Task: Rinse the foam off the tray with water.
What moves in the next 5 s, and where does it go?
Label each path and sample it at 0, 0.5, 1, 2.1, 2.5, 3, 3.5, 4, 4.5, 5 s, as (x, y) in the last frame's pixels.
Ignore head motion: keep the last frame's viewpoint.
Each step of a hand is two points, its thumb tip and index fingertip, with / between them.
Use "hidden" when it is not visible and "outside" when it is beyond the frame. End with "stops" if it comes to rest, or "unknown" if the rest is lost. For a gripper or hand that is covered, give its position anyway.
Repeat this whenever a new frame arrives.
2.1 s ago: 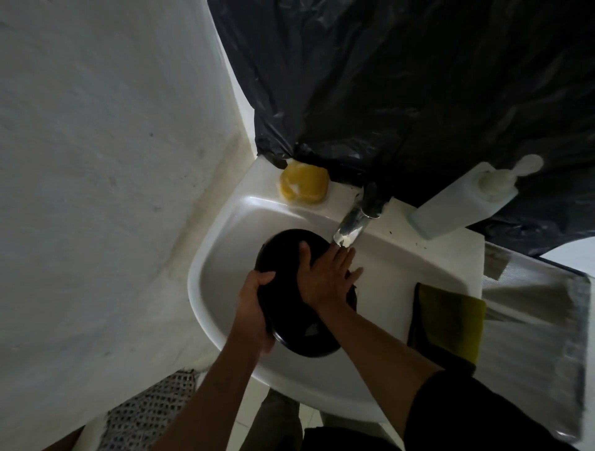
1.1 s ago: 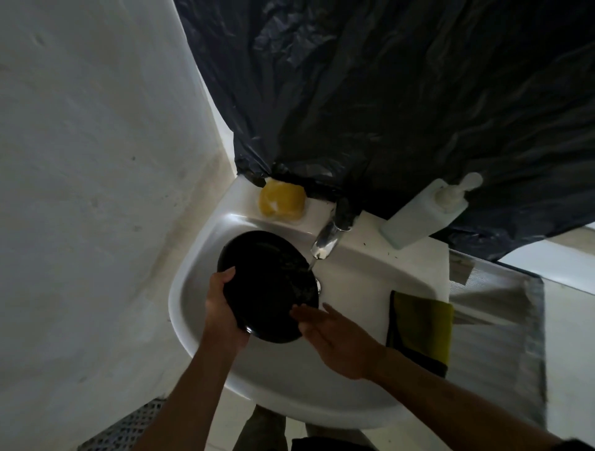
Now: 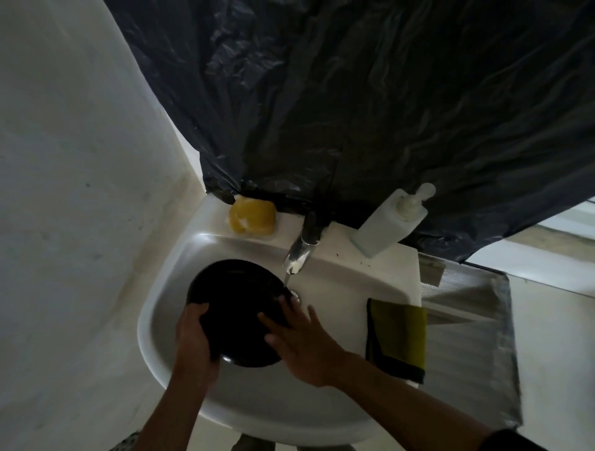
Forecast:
round black tray: (239, 312) (291, 326) (320, 333) (247, 327) (236, 316) (247, 281) (208, 292) (226, 282) (231, 320) (266, 339)
left hand: (208, 304)/(219, 294) (252, 318)/(239, 296) (299, 284)/(283, 286) (216, 320)/(211, 290) (208, 315)/(207, 267) (210, 319)/(235, 251) (213, 313)/(237, 256) (210, 309)/(240, 249) (199, 306)/(213, 268) (235, 329)/(235, 314)
right hand: (270, 336)/(263, 306) (326, 334)/(312, 291) (352, 326)/(347, 300) (264, 275)/(269, 289) (313, 265)/(304, 268) (302, 213)/(302, 241) (297, 234)/(295, 250) (298, 234)/(299, 263) (300, 304)/(308, 312) (359, 314)/(351, 300)

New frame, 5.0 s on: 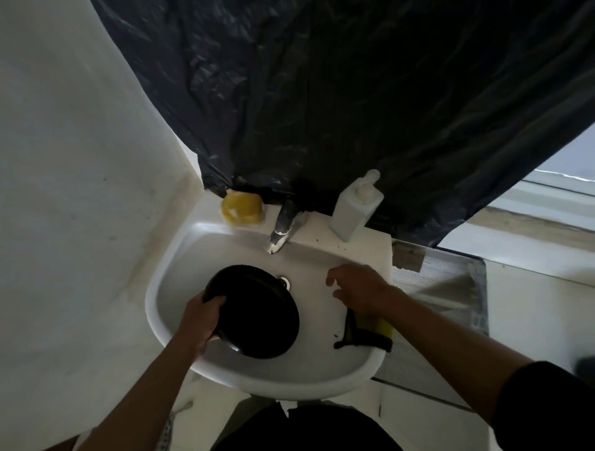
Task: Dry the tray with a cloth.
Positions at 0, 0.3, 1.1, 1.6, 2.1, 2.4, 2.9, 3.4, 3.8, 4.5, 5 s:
round black tray: (252, 311) (257, 314) (268, 306) (255, 297) (210, 305) (191, 307) (168, 289) (187, 261) (190, 257) (171, 237) (178, 245)
yellow cloth with black trim: (369, 327) (371, 321) (356, 312) (326, 303) (207, 323) (70, 399) (4, 378) (42, 291) (86, 268) outside (97, 257)
left hand: (224, 301)/(225, 289) (230, 300)/(230, 293) (242, 295)/(244, 283) (230, 291)/(231, 276) (174, 301)/(189, 281) (149, 315)/(164, 286) (110, 286)/(142, 267) (119, 246)/(161, 229) (121, 242)/(160, 224) (73, 226)/(131, 212) (79, 220)/(131, 205)
right hand: (333, 290)/(328, 278) (353, 285)/(344, 280) (368, 315)/(383, 286) (359, 288)/(354, 277) (296, 257)/(272, 277) (230, 285)/(214, 290) (217, 258)/(201, 245) (185, 261)/(192, 222) (216, 227)/(214, 196) (137, 277)/(117, 262) (229, 218)/(219, 205)

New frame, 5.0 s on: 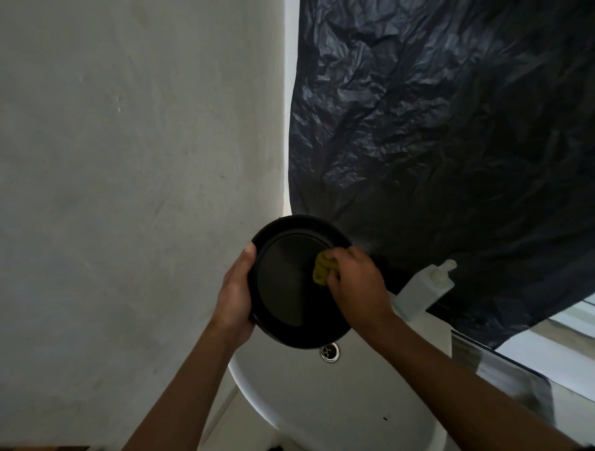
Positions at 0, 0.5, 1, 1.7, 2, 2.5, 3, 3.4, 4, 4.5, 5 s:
round black tray: (302, 282) (309, 270) (304, 286) (293, 293) (308, 299) (308, 284) (307, 289) (313, 286) (300, 295) (312, 293) (296, 299)
yellow cloth with black trim: (324, 268) (270, 283) (326, 272) (295, 327) (326, 277) (279, 307) (330, 280) (271, 296) (328, 294) (271, 301) (326, 291)
left hand: (251, 247)/(275, 246) (251, 239)/(281, 244) (249, 250)/(276, 255) (234, 266)/(258, 267) (253, 262)/(277, 264) (250, 254)/(275, 253) (251, 251)/(276, 252) (256, 254)/(276, 247) (246, 253)/(267, 249) (253, 254)/(274, 247) (239, 256)/(261, 252)
right hand: (337, 272)/(329, 260) (271, 287)/(259, 273) (335, 272)/(331, 263) (299, 328)/(291, 322) (334, 277)/(332, 280) (279, 306)/(266, 303) (340, 276)/(338, 274) (272, 287)/(264, 287) (333, 298)/(329, 291) (272, 290)/(262, 284) (335, 305)/(324, 285)

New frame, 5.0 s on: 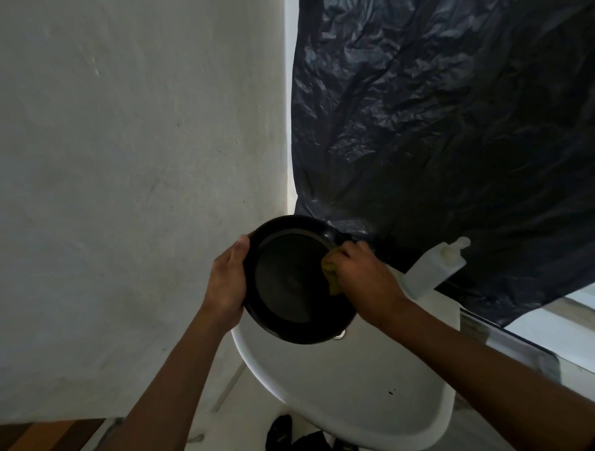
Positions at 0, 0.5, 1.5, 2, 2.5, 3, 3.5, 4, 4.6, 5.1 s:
round black tray: (301, 279) (322, 277) (312, 284) (327, 263) (320, 272) (342, 280) (335, 276) (320, 242) (350, 236) (313, 232)
yellow cloth with black trim: (332, 270) (282, 271) (386, 280) (386, 262) (345, 305) (287, 234) (309, 204) (383, 227) (299, 245) (344, 196)
left hand: (241, 235)/(264, 231) (267, 229)/(288, 227) (243, 253)/(266, 257) (260, 232)/(274, 245) (268, 247)/(292, 242) (277, 250)/(308, 248) (278, 245)/(301, 238) (257, 239)/(280, 228) (280, 235)/(315, 234) (251, 236)/(281, 222)
right hand: (342, 284)/(330, 264) (286, 261)/(272, 250) (398, 249)/(370, 251) (362, 291)/(375, 246) (346, 337)/(333, 294) (290, 246)/(285, 234) (309, 208)/(313, 205) (376, 237)/(379, 215) (295, 278)/(288, 250) (348, 217)/(341, 187)

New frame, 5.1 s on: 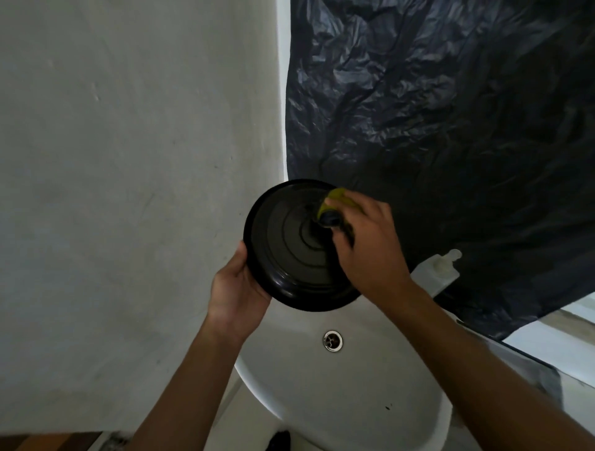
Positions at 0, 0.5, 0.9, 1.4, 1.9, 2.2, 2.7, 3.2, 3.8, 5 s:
round black tray: (305, 245) (317, 227) (296, 230) (307, 241) (317, 271) (321, 235) (308, 231) (311, 240) (337, 271) (332, 267)
yellow cloth with black trim: (335, 209) (293, 228) (332, 195) (373, 239) (308, 217) (279, 231) (322, 271) (390, 238) (302, 225) (398, 283)
left hand: (245, 249)/(273, 234) (250, 217)/(284, 217) (235, 226)/(264, 216) (246, 230)/(272, 222) (270, 229)/(299, 232) (260, 222)/(294, 223) (246, 224)/(274, 215) (249, 225)/(276, 219) (290, 232)/(315, 234) (286, 242)/(300, 260)
right hand: (339, 230)/(332, 201) (292, 258)/(284, 225) (337, 218)/(334, 187) (371, 245)/(371, 227) (308, 224)/(305, 212) (272, 267)/(269, 246) (320, 312)/(312, 286) (386, 256)/(383, 231) (311, 259)/(295, 241) (378, 286)/(368, 259)

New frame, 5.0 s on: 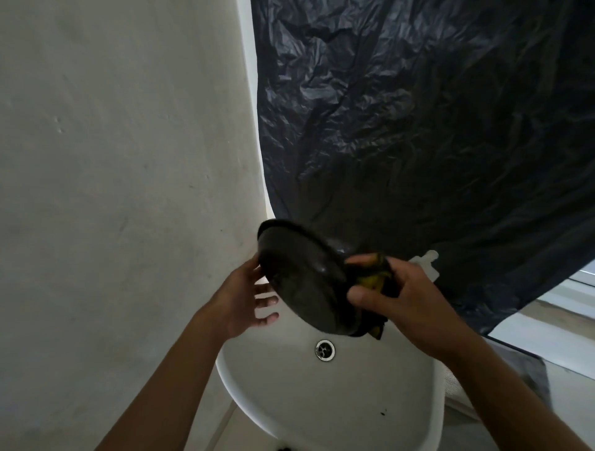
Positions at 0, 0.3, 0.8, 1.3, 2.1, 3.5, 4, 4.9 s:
round black tray: (309, 279) (298, 293) (309, 299) (309, 282) (325, 301) (309, 353) (369, 391) (513, 401)
yellow cloth with black trim: (373, 289) (335, 322) (339, 261) (271, 292) (315, 252) (416, 383) (456, 419) outside
left hand: (266, 256)/(282, 273) (251, 245)/(283, 259) (263, 264)/(280, 253) (256, 252)/(274, 239) (273, 261)/(294, 251) (262, 311)/(282, 304) (323, 334)/(335, 333) (482, 342)/(492, 336)
right hand: (354, 294)/(343, 268) (337, 353)/(316, 323) (333, 270)/(334, 247) (275, 309)/(254, 290) (317, 267)/(311, 243) (427, 363)/(419, 356) (435, 397)/(442, 391) outside

